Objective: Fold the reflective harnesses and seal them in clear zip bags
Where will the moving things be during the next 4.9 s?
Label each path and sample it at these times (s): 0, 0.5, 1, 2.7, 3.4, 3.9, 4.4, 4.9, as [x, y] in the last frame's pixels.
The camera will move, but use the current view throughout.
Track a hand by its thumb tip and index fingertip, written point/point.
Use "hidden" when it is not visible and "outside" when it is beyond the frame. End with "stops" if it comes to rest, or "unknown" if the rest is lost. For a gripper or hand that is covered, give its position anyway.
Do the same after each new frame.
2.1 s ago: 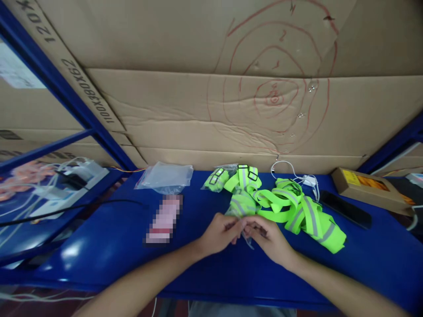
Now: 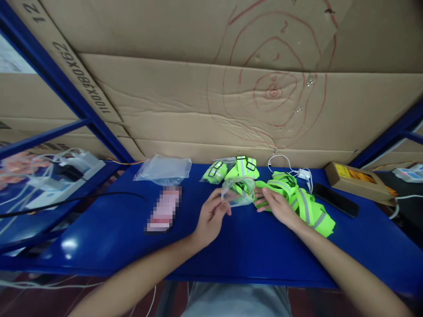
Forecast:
clear zip bag: [239, 191] [254, 196] [282, 185] hidden [161, 171] [165, 169] stops
clear zip bag: [217, 171] [217, 171] [217, 171] [217, 171] [217, 171] [218, 168] [226, 176] [235, 192]
neon green reflective harness: [243, 188] [260, 183] [283, 187] [278, 176] stops
neon green reflective harness: [215, 172] [215, 172] [215, 172] [215, 172] [215, 172] [215, 171] [221, 181] [232, 194]
neon green reflective harness: [243, 168] [243, 168] [243, 168] [243, 168] [243, 168] [252, 173] [252, 169] [252, 169]
left hand: [228, 202]/[229, 218] [243, 220]/[249, 223] [245, 217]/[247, 223] [246, 235]/[244, 233] [244, 234]/[249, 229] [229, 193]/[228, 174] unknown
right hand: [262, 187]/[254, 194] [277, 168]/[281, 171] [290, 153]/[295, 150] unknown

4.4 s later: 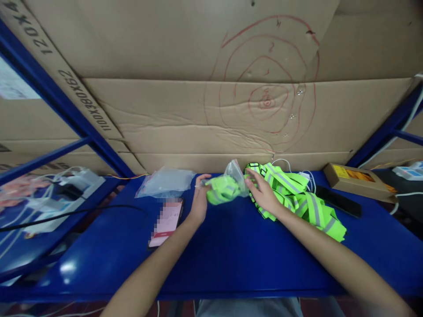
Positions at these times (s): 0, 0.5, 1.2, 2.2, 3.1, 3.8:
clear zip bag: [227, 184] [238, 199] [229, 205] [219, 186] [229, 140] [214, 150]
neon green reflective harness: [223, 189] [234, 201] [226, 204] [229, 189] [226, 154] [255, 237]
right hand: [247, 179]/[245, 171] [251, 204]/[252, 209] [245, 214]/[246, 222] [241, 180]/[244, 187] [228, 115]/[228, 118] [230, 127]/[230, 115]

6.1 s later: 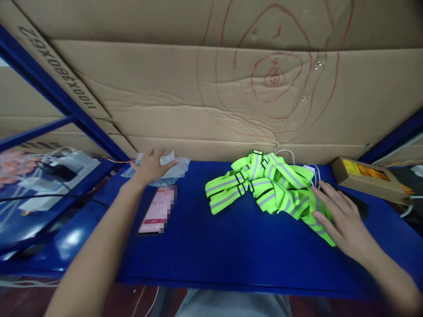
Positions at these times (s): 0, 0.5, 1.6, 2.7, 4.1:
neon green reflective harness: [226, 190] [234, 191] [220, 202] [234, 235] [263, 212]
neon green reflective harness: [314, 213] [294, 208] [284, 197] [297, 209] [297, 209]
left hand: [177, 158]/[166, 150] [234, 211]/[235, 187] [205, 185]/[200, 174] [230, 233]/[253, 212] [233, 267]/[242, 236]
right hand: [312, 213]/[308, 189] [291, 222]/[290, 197] [273, 208]/[273, 187] [257, 214]/[255, 203] unknown

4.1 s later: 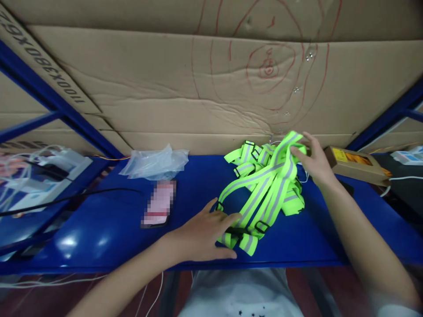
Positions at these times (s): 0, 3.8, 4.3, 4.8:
neon green reflective harness: [261, 198] [226, 211] [225, 210] [232, 205]

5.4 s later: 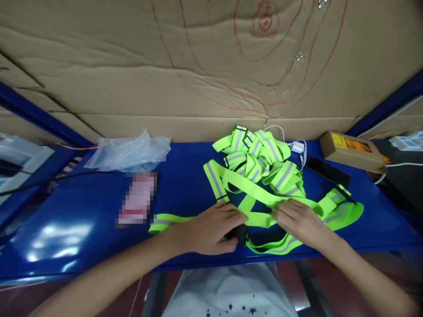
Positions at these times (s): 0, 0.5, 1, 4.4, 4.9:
neon green reflective harness: [251, 211] [250, 210] [245, 210] [239, 208] [232, 216]
left hand: [235, 239]/[248, 228] [231, 238]/[242, 226] [228, 237]/[231, 231] [195, 195]/[198, 185] [237, 221]/[237, 217]
right hand: [276, 214]/[275, 220] [280, 216]/[277, 219] [280, 200]/[270, 187] [344, 202]/[361, 176] [262, 208]/[249, 189]

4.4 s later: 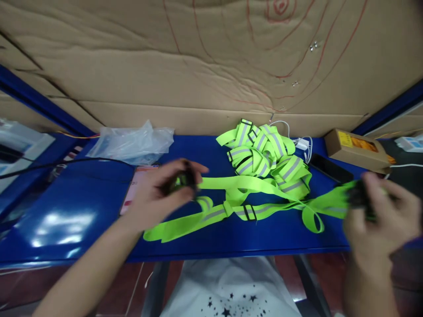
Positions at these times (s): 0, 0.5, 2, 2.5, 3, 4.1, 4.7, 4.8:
neon green reflective harness: [245, 203] [236, 209] [239, 205] [240, 196] [238, 197] [227, 204] [232, 197] [232, 197]
left hand: [201, 187]/[204, 178] [241, 215]/[241, 211] [240, 210]/[245, 171] unknown
right hand: [349, 200]/[370, 174] [266, 203]/[256, 184] [257, 202]/[267, 179] [259, 176]/[245, 165] [254, 178]/[236, 172] [241, 203]/[237, 153] [238, 157]/[240, 145] [241, 157]/[235, 144]

